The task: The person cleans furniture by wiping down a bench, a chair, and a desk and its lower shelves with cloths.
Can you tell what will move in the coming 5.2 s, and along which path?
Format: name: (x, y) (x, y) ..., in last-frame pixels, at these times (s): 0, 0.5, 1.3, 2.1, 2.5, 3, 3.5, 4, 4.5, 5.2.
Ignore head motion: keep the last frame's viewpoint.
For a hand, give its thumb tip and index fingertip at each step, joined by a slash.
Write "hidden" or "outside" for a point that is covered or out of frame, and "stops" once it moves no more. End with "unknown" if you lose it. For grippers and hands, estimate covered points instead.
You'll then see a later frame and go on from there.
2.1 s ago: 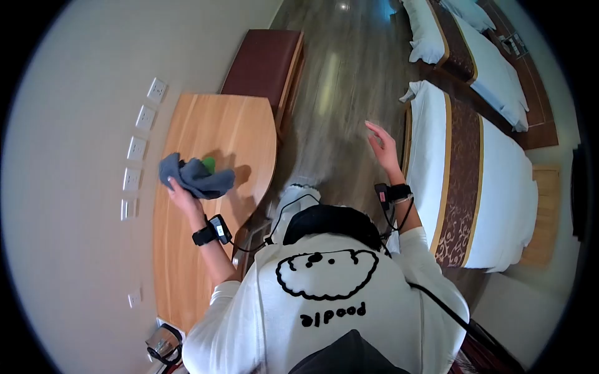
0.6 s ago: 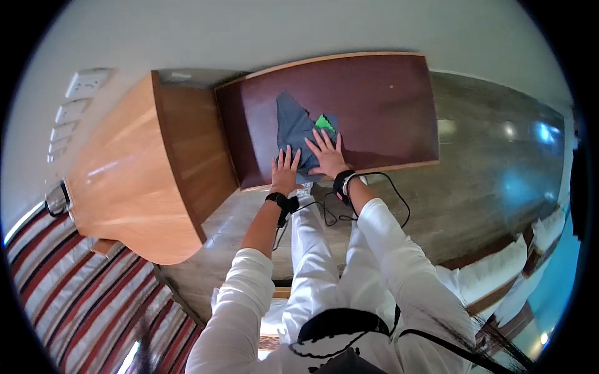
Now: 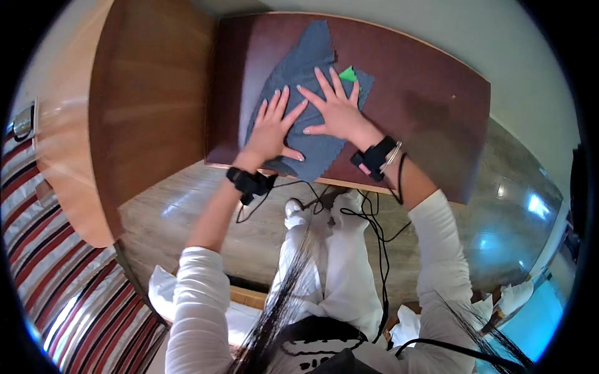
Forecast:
grey and green cleaning cloths: (307, 101) (296, 97) (246, 74) (235, 110) (263, 43) (269, 51) (298, 94) (311, 54) (280, 130) (327, 144)
left hand: (299, 154)/(305, 100) (260, 113)/(255, 93) (229, 170)/(225, 165) (226, 163)/(218, 154) (230, 87)/(222, 65) (283, 69)/(277, 35) (282, 120)/(306, 109) (334, 64)/(344, 43) (267, 152)/(298, 139) (311, 158)/(341, 152)
right hand: (311, 127)/(302, 87) (296, 110)/(271, 85) (244, 100)/(233, 79) (242, 135)/(223, 132) (238, 75)/(230, 46) (324, 201)/(322, 184) (308, 209)/(304, 197) (308, 208)/(305, 202) (307, 216)/(305, 215) (300, 217)/(296, 219)

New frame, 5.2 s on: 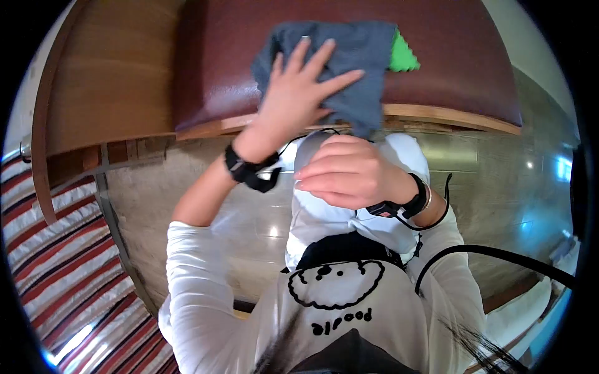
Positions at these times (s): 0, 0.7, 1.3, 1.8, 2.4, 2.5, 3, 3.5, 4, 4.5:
grey and green cleaning cloths: (337, 70) (209, 97) (205, 100) (228, 99) (230, 88) (229, 89) (336, 77) (226, 84) (372, 52) (352, 25)
left hand: (323, 105)/(360, 71) (217, 133)/(228, 93) (203, 124)/(218, 98) (255, 113)/(242, 74) (220, 144)/(206, 124) (212, 139)/(200, 122) (197, 148)/(187, 136) (219, 133)/(188, 111) (370, 95)/(347, 39) (339, 6)/outside
right hand: (318, 184)/(307, 183) (323, 181)/(314, 177) (336, 156)/(323, 156) (383, 108)/(369, 99) (220, 124)/(195, 116) (231, 122)/(207, 120) (346, 97)/(304, 103) (226, 125)/(208, 123) (364, 97)/(342, 41) (331, 15)/outside

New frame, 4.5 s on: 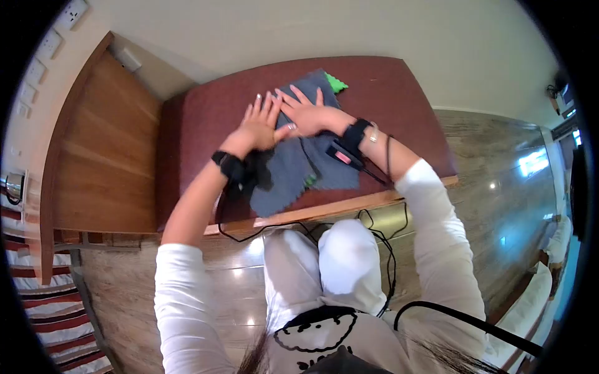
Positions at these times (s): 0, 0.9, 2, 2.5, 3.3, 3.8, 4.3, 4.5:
grey and green cleaning cloths: (301, 140) (285, 106) (318, 155) (307, 113) (321, 84) (332, 163) (270, 174) (216, 188)
left hand: (290, 126)/(277, 94) (278, 112)/(275, 83) (294, 206)/(305, 181) (300, 122)/(295, 92) (318, 94)/(314, 77) (354, 203)/(370, 160) (262, 206)/(267, 176) (198, 221)/(201, 191)
right hand: (285, 135)/(274, 96) (278, 107)/(273, 77) (320, 196)/(305, 171) (309, 113)/(300, 87) (335, 85)/(307, 67) (384, 191)/(369, 155) (294, 210)/(257, 170) (229, 220)/(191, 187)

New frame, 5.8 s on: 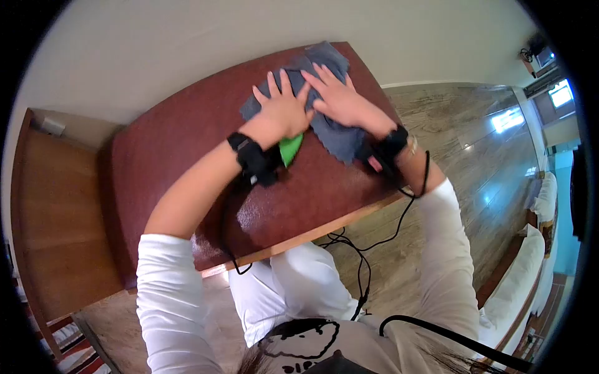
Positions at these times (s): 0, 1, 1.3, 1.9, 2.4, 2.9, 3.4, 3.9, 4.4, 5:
grey and green cleaning cloths: (307, 101) (337, 187) (375, 165) (346, 91) (326, 71) (360, 87) (385, 114) (409, 148) (404, 169) (362, 213)
left hand: (312, 109)/(306, 78) (339, 238)/(343, 201) (380, 197)/(391, 165) (353, 84)/(341, 62) (327, 42)/(329, 51) (267, 46)/(306, 51) (387, 109)/(387, 84) (409, 166)/(413, 135) (386, 181)/(405, 169) (291, 267)/(314, 245)
right hand: (316, 102)/(306, 70) (353, 224)/(345, 194) (394, 186)/(393, 157) (348, 71)/(339, 53) (330, 50)/(320, 45) (389, 101)/(376, 86) (384, 121)/(385, 87) (415, 159)/(414, 132) (396, 191)/(414, 168) (383, 228)/(384, 216)

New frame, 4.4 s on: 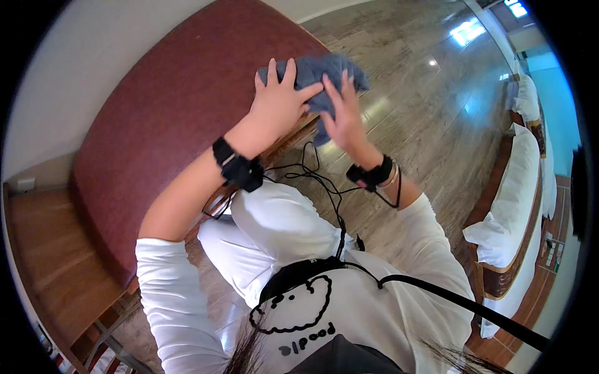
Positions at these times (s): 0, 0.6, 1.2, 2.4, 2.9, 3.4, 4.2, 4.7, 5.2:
grey and green cleaning cloths: (318, 82) (286, 143) (298, 108) (150, 249) (156, 238) (158, 217) (245, 168) (204, 226) (209, 222)
left hand: (302, 102)/(319, 82) (222, 220)/(231, 191) (144, 248)/(142, 236) (181, 291)/(169, 283) (190, 324)/(183, 321) (178, 314)/(173, 310) (187, 313)/(182, 310) (214, 274)/(206, 268) (233, 288)/(227, 281)
right hand: (322, 109)/(330, 77) (318, 152)/(310, 138) (275, 138)/(275, 124) (160, 259)/(158, 260) (166, 244)/(163, 245) (172, 219)/(168, 220) (264, 175)/(252, 180) (208, 231)/(190, 226) (189, 193)/(184, 184)

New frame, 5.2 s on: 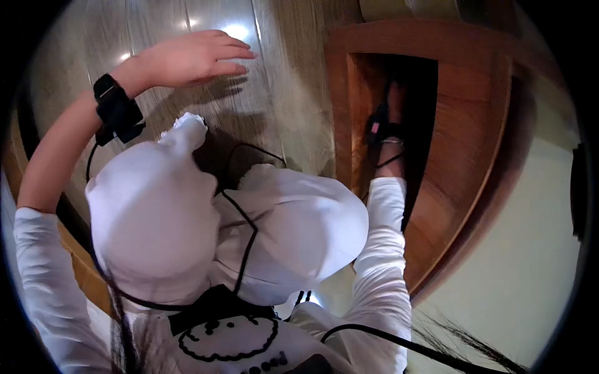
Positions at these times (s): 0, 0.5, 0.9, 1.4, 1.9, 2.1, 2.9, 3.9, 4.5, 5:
grey and green cleaning cloths: (362, 91) (354, 95) hidden hidden hidden hidden (359, 140) (367, 122) (376, 131) hidden
left hand: (216, 63)/(244, 61) (307, 94)/(346, 100) (377, 89)/(385, 79) (374, 75)/(383, 66) (376, 101)/(386, 91) (362, 97)/(378, 89) (375, 147)/(396, 115) (341, 117)/(374, 124) (348, 132)/(386, 129) unknown
right hand: (389, 72)/(397, 71) (343, 96)/(354, 82) unknown

